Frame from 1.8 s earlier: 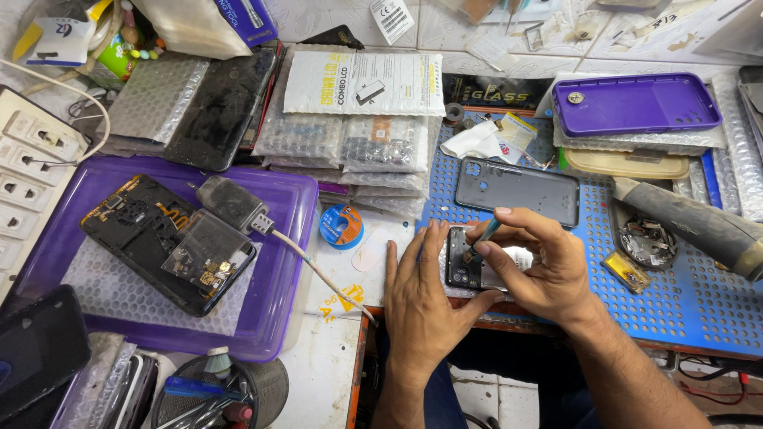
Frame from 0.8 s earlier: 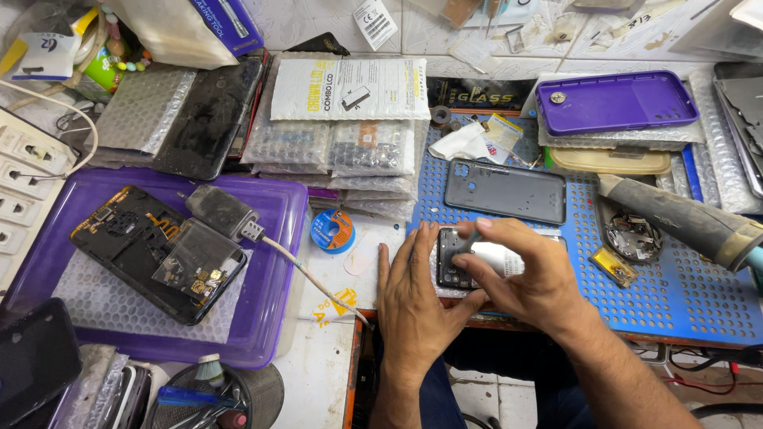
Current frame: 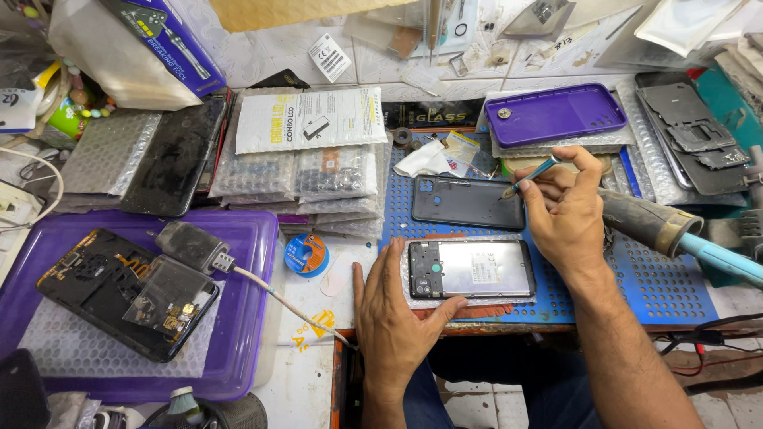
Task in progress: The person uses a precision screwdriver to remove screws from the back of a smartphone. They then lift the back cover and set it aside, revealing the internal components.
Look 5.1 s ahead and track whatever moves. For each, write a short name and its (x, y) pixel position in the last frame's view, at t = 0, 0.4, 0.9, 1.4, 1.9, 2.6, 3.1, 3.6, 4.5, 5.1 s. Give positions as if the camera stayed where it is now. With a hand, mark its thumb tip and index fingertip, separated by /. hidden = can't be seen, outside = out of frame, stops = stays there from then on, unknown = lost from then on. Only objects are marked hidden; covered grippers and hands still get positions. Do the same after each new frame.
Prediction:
blue precision screwdriver: (531, 176) (537, 188) (563, 184) (556, 189) (597, 255) (585, 270) (580, 276) (583, 254) (560, 244) (561, 245)
left hand: (464, 301)/(392, 240) (457, 295)/(401, 244) (451, 289)/(409, 250) (457, 286)/(442, 269) (544, 292)/(530, 275) (542, 292)/(525, 296) (542, 294)/(530, 290) (541, 300)/(523, 280) stops
right hand: (526, 183)/(556, 150) (529, 191)/(569, 166) (557, 190)/(605, 163) (550, 194)/(596, 163) (591, 258)/(650, 233) (575, 278)/(638, 250) (564, 288)/(625, 265) (572, 263)/(628, 238) (552, 258)/(585, 225) (553, 263)/(583, 231)

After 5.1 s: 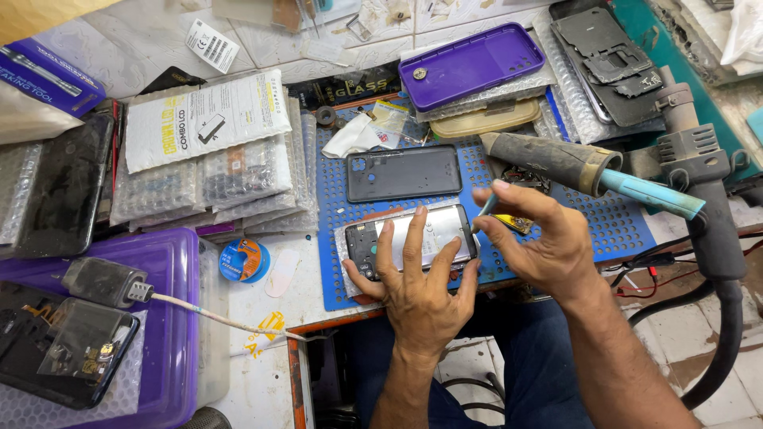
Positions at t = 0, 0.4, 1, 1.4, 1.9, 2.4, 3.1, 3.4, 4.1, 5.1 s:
blue precision screwdriver: (486, 209) (486, 216) (486, 214) (485, 211) (483, 211) (454, 154) (491, 199) (500, 214) (496, 225) (480, 180)
left hand: (478, 260)/(460, 247) (478, 265)/(461, 245) (476, 263)/(461, 245) (476, 261)/(461, 245) (476, 260)/(459, 245) (465, 254)/(450, 243) (450, 244)/(437, 234) (448, 244)/(443, 246) (449, 247)/(446, 252) (455, 250)/(443, 237)
right hand: (483, 227)/(502, 192) (486, 227)/(506, 198) (481, 229)/(508, 196) (483, 228)/(507, 193) (480, 228)/(504, 193) (456, 159)/(479, 129) (502, 199)/(534, 162) (508, 217)/(545, 182) (498, 232)/(536, 201) (482, 183)/(498, 151)

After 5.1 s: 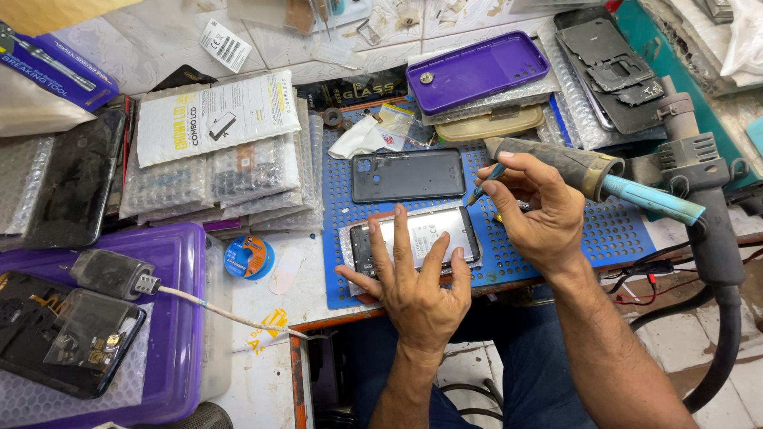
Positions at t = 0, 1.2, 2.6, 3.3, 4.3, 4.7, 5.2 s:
blue precision screwdriver: (486, 184) (465, 178) (507, 228) (507, 231) (498, 208) (492, 207) (475, 204)
right hand: (488, 186)/(504, 155) (465, 194)/(476, 155) (502, 236)/(547, 212) (501, 239)/(547, 214) (495, 218)/(525, 185) (483, 213)/(510, 182) (476, 217)/(488, 181)

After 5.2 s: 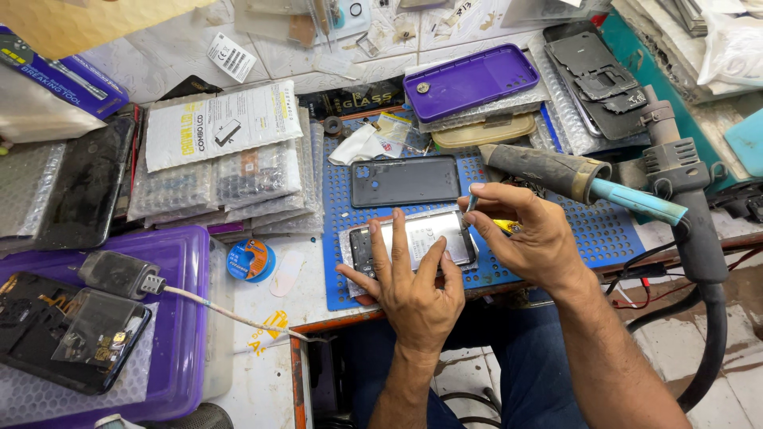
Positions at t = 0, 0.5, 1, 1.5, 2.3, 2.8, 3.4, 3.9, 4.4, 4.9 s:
blue precision screwdriver: (471, 205) (441, 170) (386, 204) (388, 203) (368, 243) (364, 249) (378, 235) (374, 239) (360, 228) (359, 215)
left hand: (445, 253)/(445, 242) (330, 270)/(318, 258) (350, 267)/(323, 251) (343, 262)/(327, 262) (348, 267)/(332, 267) (350, 265)/(336, 270) (355, 266)/(340, 267) (355, 266)/(340, 269) (347, 264)/(339, 256) (335, 259)/(326, 252)
right hand: (473, 218)/(483, 182) (440, 174)/(458, 140) (390, 208)/(412, 166) (390, 209)/(417, 172) (373, 252)/(388, 221) (371, 258)/(380, 232) (381, 245)/(400, 213) (381, 247)/(398, 211) (370, 240)/(370, 206) (365, 229)/(364, 192)

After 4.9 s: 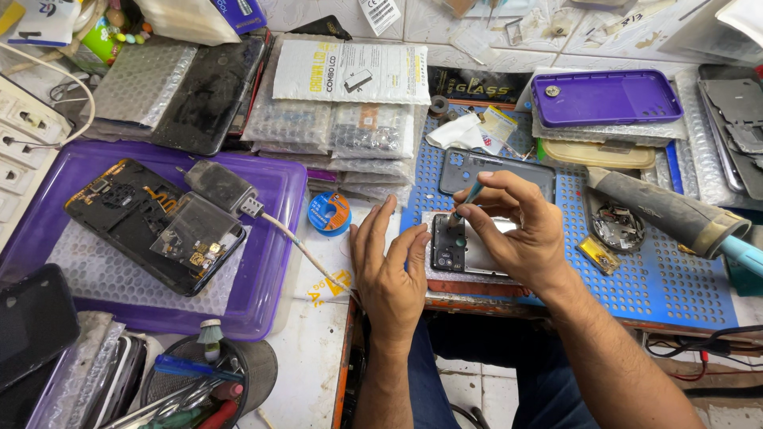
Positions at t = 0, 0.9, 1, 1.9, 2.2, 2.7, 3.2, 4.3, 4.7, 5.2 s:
blue precision screwdriver: (469, 198) (460, 201) (463, 200) (475, 224) (480, 192) (464, 185) (455, 189) (291, 341) stops
teal phone back cover with dark inside: (497, 170) (497, 170) (497, 170) (497, 170) (497, 170) (497, 170) (497, 170) (497, 170) (491, 185) (519, 174)
left hand: (429, 234)/(420, 225) (435, 236)/(413, 238) (438, 239)/(415, 240) (446, 247)/(425, 246) (469, 266)/(421, 224) (473, 280)/(431, 223) (475, 279)/(432, 225) (465, 279)/(427, 246) (467, 277)/(430, 246) (442, 271)/(417, 242)
right hand: (466, 213)/(487, 176) (457, 220)/(476, 183) (463, 218)/(483, 180) (469, 238)/(505, 210) (476, 208)/(506, 174) (463, 198)/(483, 160) (457, 201)/(478, 165) (350, 387)/(319, 390) (513, 214)/(510, 196) (583, 180)/(557, 159)

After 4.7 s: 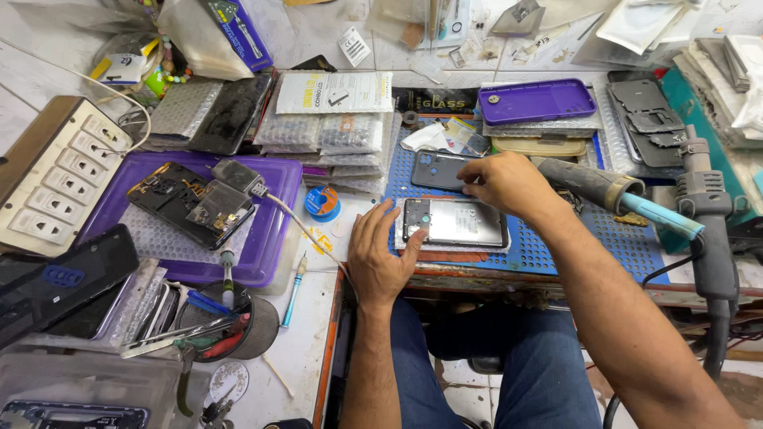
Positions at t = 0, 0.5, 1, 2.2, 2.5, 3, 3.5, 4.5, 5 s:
smartphone with silver battery: (454, 223) (454, 223) (454, 223) (450, 198) (477, 167) (475, 190) (480, 193) (507, 168) (457, 167)
teal phone back cover with dark inside: (455, 173) (470, 158) (445, 218) (449, 193) hidden hidden hidden hidden hidden
left hand: (425, 230)/(396, 209) (402, 223)/(386, 206) (396, 226)/(398, 212) (433, 212)/(421, 180) (453, 204)/(400, 154) (466, 171)/(463, 146) (478, 174)/(467, 149) (474, 212)/(466, 191) (466, 203)/(463, 183)
right hand: (467, 189)/(464, 175) (504, 149)/(487, 138) (462, 256)/(436, 211) (480, 213)/(473, 193) (488, 185)/(487, 173) (485, 205)/(474, 187) (487, 205)/(481, 179) (515, 179)/(510, 157) (491, 215)/(500, 185)

